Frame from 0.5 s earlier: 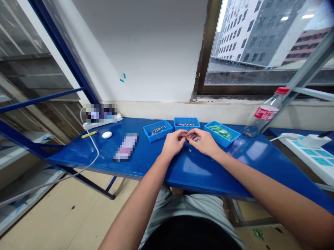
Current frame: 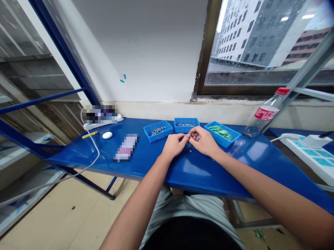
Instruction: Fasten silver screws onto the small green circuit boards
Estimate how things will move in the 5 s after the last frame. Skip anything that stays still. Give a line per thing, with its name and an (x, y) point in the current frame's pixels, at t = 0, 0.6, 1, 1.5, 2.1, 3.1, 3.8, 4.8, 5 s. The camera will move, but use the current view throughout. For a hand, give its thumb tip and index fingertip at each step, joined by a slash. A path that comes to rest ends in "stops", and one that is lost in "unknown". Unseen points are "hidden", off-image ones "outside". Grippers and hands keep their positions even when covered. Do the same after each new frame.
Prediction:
left hand: (189, 136)/(190, 141) (186, 139)/(189, 136) (185, 138)/(187, 130) (183, 133)/(183, 127) (166, 124)/(165, 120) (187, 138)/(189, 133) (190, 137)/(191, 139) (189, 137)/(190, 139) (187, 138)/(189, 137)

